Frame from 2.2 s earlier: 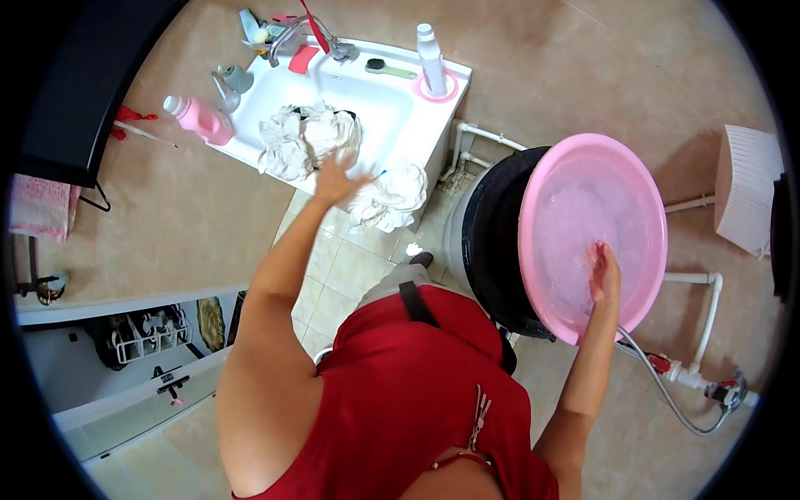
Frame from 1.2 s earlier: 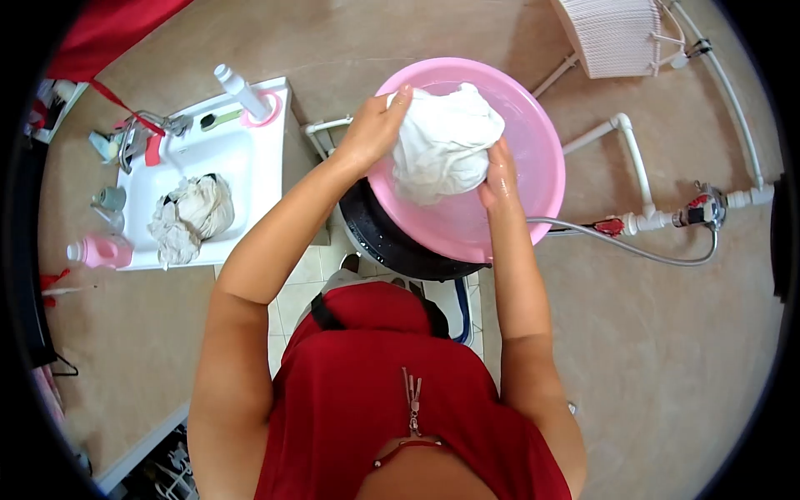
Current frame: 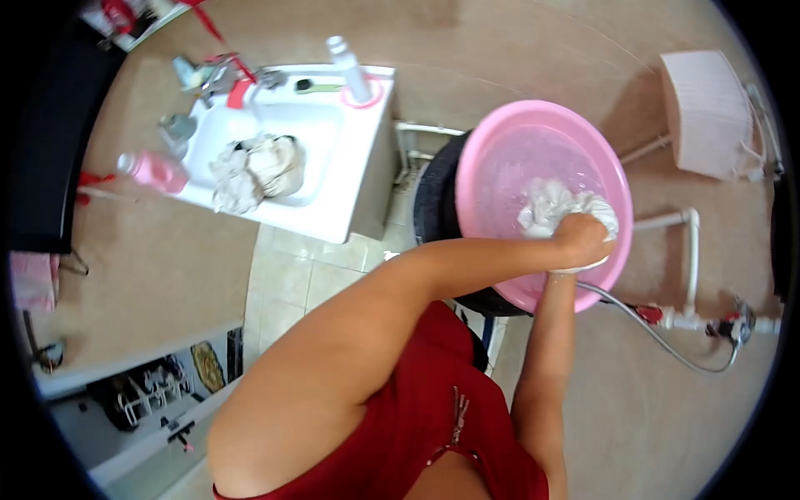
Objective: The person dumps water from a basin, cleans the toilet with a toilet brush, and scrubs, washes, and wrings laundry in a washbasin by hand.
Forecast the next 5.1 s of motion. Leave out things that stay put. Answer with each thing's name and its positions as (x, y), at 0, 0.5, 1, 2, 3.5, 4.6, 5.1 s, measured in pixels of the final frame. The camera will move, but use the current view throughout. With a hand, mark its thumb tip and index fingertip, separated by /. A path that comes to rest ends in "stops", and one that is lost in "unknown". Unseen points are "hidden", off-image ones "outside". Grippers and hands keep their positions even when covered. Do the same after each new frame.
white T-shirt with blue logo: (559, 212) (553, 198) (545, 195) (575, 210) (548, 232) (530, 209) (587, 158)
left hand: (609, 245)/(591, 243) (537, 150)/(523, 150) (523, 204)/(525, 172) (561, 169)/(544, 167) (595, 201)/(584, 191) (508, 195)/(513, 192) (597, 43)/(590, 35)
right hand: (581, 208)/(566, 195) (593, 224)/(600, 217) (544, 218)/(560, 200) (656, 227)/(643, 220) (590, 201)/(580, 193) (553, 223)/(572, 211) (693, 165)/(697, 167)

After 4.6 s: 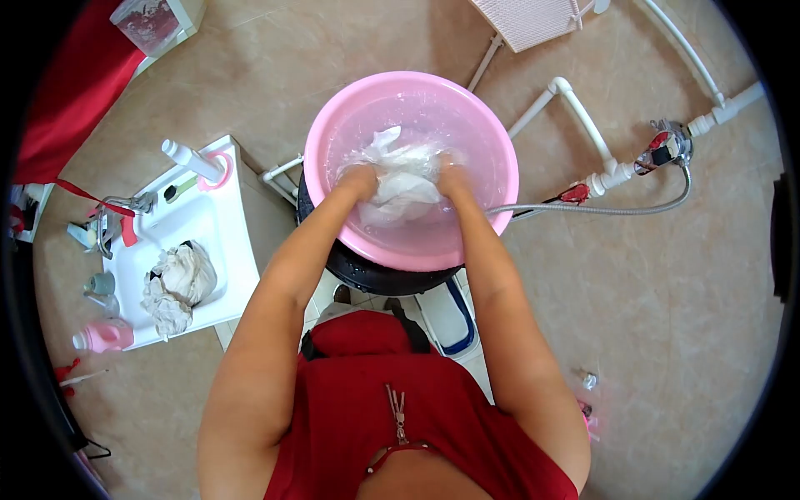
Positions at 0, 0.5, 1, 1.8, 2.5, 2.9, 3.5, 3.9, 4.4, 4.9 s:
white T-shirt with blue logo: (402, 179) (401, 106) (417, 81) (402, 152) (439, 102) (415, 145) (411, 162) (435, 142) (453, 166) (446, 170)
left hand: (371, 181)/(376, 174) (340, 7)/(338, 3) outside (389, 181)/(393, 160) (439, 91)/(449, 83) (379, 130)/(375, 115) (385, 167)/(372, 164) (393, 126)/(423, 139) (431, 138)/(451, 138) (427, 133)/(450, 146)
right hand: (432, 177)/(443, 156) (513, 39)/(522, 38) outside (423, 177)/(422, 167) (400, 170)/(415, 141) (448, 156)/(452, 149) (452, 179)/(445, 162) (459, 154)/(444, 109) (486, 148)/(453, 140) (475, 144)/(477, 124)

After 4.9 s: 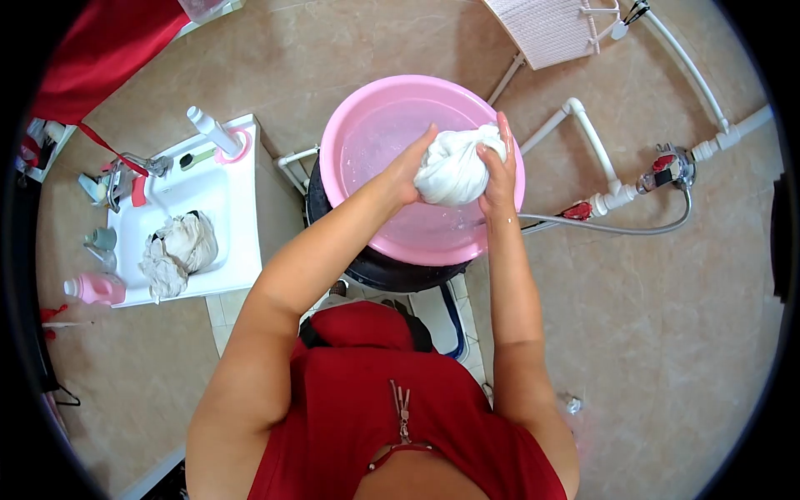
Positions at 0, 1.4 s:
white T-shirt with blue logo: (455, 166) (182, 233)
left hand: (441, 129)/(461, 146) (154, 193)/(158, 186)
right hand: (484, 144)/(488, 127) (239, 283)/(227, 260)

